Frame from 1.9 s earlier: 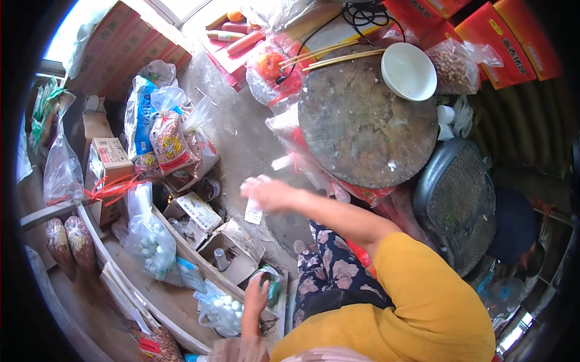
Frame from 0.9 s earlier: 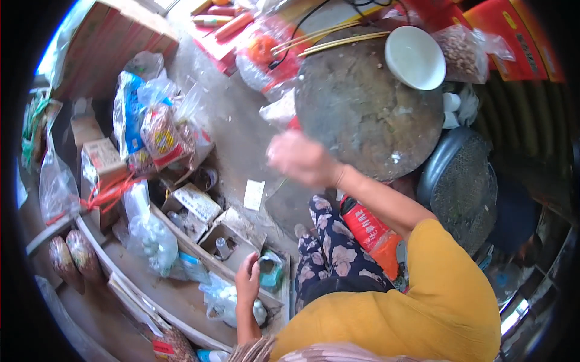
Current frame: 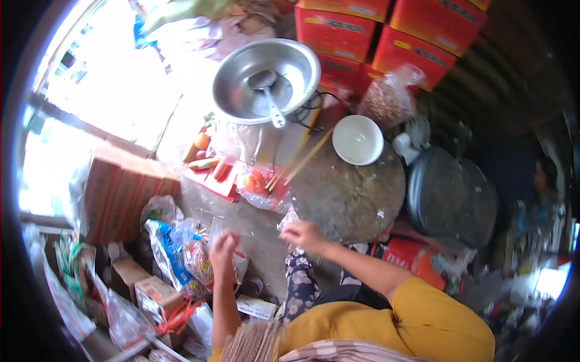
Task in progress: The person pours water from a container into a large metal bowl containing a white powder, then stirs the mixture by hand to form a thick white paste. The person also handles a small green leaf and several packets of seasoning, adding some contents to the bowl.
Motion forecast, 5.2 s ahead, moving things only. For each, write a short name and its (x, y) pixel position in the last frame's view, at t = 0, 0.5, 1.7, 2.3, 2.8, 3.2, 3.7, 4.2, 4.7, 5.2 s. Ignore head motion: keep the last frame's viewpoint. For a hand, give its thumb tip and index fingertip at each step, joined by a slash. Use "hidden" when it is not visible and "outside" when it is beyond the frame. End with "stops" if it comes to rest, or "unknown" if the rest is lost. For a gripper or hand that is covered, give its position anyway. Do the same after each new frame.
large metal basin: (266, 81) (264, 82) (481, 303) (489, 309) (488, 301) (483, 295) (475, 294) (473, 289) stops
small white bowl: (357, 139) (357, 149) (489, 328) (485, 316) (486, 306) (481, 300) (475, 297) (473, 293) stops
metal spatula: (269, 96) (265, 103) (477, 312) (492, 307) (494, 298) (488, 293) (480, 292) stops
translucent white plastic jug: hidden hidden (463, 324) (463, 324) (463, 324) (463, 324) (463, 325) (474, 315) (469, 312) (464, 313)
left hand: (231, 238)/(233, 233) (254, 125)/(251, 125) (469, 302)/(467, 301) (486, 303)/(485, 303) (488, 294)/(487, 294) (483, 290)/(482, 290) (475, 289)/(474, 289) (473, 286)/(472, 287) (469, 289)/(469, 286) (466, 303)/(463, 304)
right hand: (287, 236)/(286, 233) (362, 169)/(356, 167) (484, 341)/(481, 338) (488, 329)/(483, 333) (479, 335)/(477, 334) (469, 329)/(467, 329) (462, 330)/(461, 330) (474, 318)/(476, 315) (471, 309)/(470, 308) (471, 307)/(468, 307)

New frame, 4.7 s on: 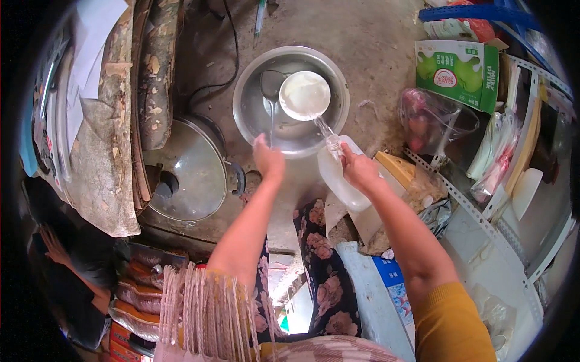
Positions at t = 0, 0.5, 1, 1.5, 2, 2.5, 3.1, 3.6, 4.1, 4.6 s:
metal spatula: (273, 110) (273, 110) (273, 110) (273, 110) (273, 110) (273, 110) (273, 110) (273, 110) (269, 122) (271, 131)
translucent white plastic jug: (344, 174) (341, 185) (337, 191) (341, 191) (342, 193) (338, 194) (337, 190) (356, 168) (405, 136) (404, 130)
left hand: (269, 147)/(260, 139) (319, 146)/(322, 142) (316, 152)/(318, 153) (314, 155)/(318, 157) (316, 158)/(320, 161) (313, 156)/(315, 158) (311, 156)/(314, 159) (289, 131)/(288, 114) (237, 107)/(232, 98) (230, 97)/(226, 89)
right hand: (343, 158)/(343, 145) (334, 159)/(336, 149) (330, 156)/(333, 158) (327, 157)/(330, 152) (329, 161)/(331, 158) (326, 159)/(329, 155) (325, 160)/(329, 155) (377, 173)/(385, 152) (422, 156)/(424, 149) (336, 126)/(343, 124)

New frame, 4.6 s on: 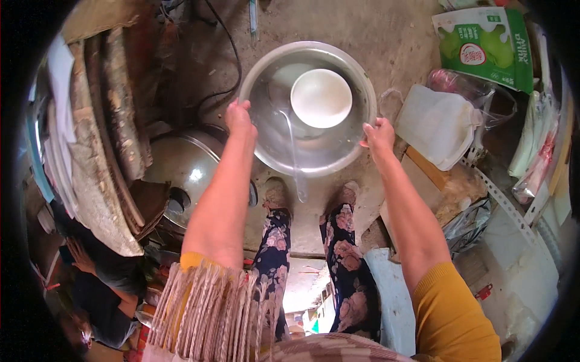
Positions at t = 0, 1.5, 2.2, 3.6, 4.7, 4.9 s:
large metal basin: (307, 109) outside outside (215, 361) stops
small white bowl: (321, 98) outside outside (209, 345) outside (212, 360)
metal spatula: (291, 136) outside outside outside stops
left hand: (245, 103)/(241, 95) outside outside (210, 348)/(210, 345) outside/(209, 359) (210, 361)/(208, 358)
right hand: (362, 125)/(370, 122) outside outside/(200, 361) (221, 356)/(218, 354) outside outside

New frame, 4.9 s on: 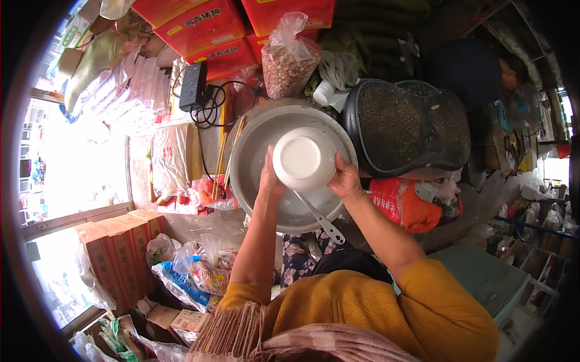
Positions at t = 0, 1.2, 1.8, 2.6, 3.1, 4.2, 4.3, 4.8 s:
small white bowl: (304, 158) (281, 163) (330, 154) (392, 128) stops
bunch of wooden chopsticks: (227, 158) (227, 158) (227, 158) (221, 147) (273, 174) (286, 169) (288, 169) (281, 184)
left hand: (270, 148)/(287, 144) (271, 171)/(266, 167) (219, 179)/(216, 176) (221, 173)/(218, 178) (278, 193)/(281, 200) (293, 193)/(298, 196) (297, 194)/(302, 199) (290, 212)/(297, 213)
right hand: (339, 155)/(321, 148) (294, 188)/(282, 177) (363, 160)/(352, 149) (340, 163)/(339, 152) (300, 159)/(296, 157) (286, 172)/(286, 174) (290, 163)/(288, 170) (309, 145)/(308, 145)

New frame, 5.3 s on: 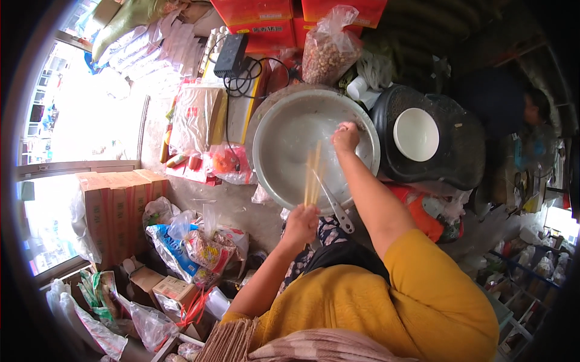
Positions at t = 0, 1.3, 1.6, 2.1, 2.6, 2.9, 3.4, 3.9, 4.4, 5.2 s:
bunch of wooden chopsticks: (314, 177) (311, 147) (327, 148) (319, 163) (349, 208) (342, 200) (327, 188) (358, 217) (354, 215) (359, 201)
left hand: (311, 203)/(315, 210) (312, 149)/(321, 154) (329, 155)/(341, 164) (323, 141)/(319, 151) (320, 112)/(332, 110) (330, 129)/(355, 148) (334, 142)/(331, 163) (319, 149)/(325, 155) (326, 182)/(324, 180) (318, 164)/(321, 163)
right hand: (340, 129)/(338, 127) (310, 173)/(316, 169) (327, 166)/(323, 169) (320, 202)/(321, 200) (366, 250)/(363, 255) (362, 239)/(356, 248) (338, 222)/(332, 232) (377, 263)/(373, 270) (380, 259)/(381, 265) (389, 242)/(388, 252)

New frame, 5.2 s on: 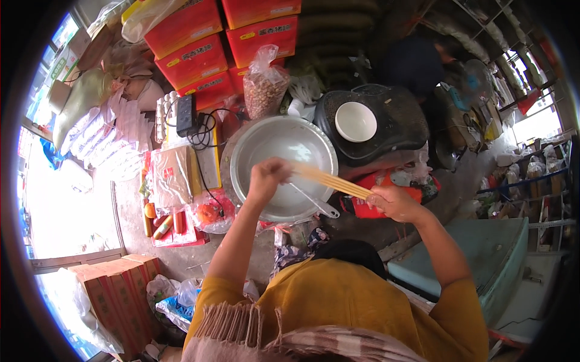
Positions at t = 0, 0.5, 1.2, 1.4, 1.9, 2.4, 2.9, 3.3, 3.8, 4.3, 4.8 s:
large metal basin: (284, 168) (284, 168) (284, 168) (284, 168) (284, 168) (284, 168) (284, 168) (280, 174) (281, 175) (198, 238) (135, 282)
metal spatula: (304, 194) (304, 194) (307, 204) (316, 209) (299, 189) (316, 179) (365, 121) (383, 118) (373, 122) (381, 117) hidden
bunch of wooden chopsticks: (332, 181) (362, 128) (369, 131) (369, 131) (369, 131) (369, 131) (369, 131) (369, 131) (369, 131) (369, 131) hidden
left hand: (289, 169)/(291, 168) (222, 240)/(217, 240) (271, 181)/(276, 183) (273, 179)/(283, 176) (275, 178)/(277, 181) (299, 163)/(292, 153) (256, 183)/(244, 162) (272, 213)/(268, 208) (278, 223)/(273, 215) (211, 295)/(204, 285) (152, 316)/(153, 314)
right hand: (370, 199)/(373, 208) (375, 139)/(376, 143) (270, 167)/(264, 162) (286, 184)/(279, 172) (308, 192)/(311, 191) (319, 176)/(316, 187) (397, 133)/(395, 126) (402, 117)/(396, 112) (396, 119)/(386, 109) (347, 113)/(339, 105) (245, 136)/(242, 135)

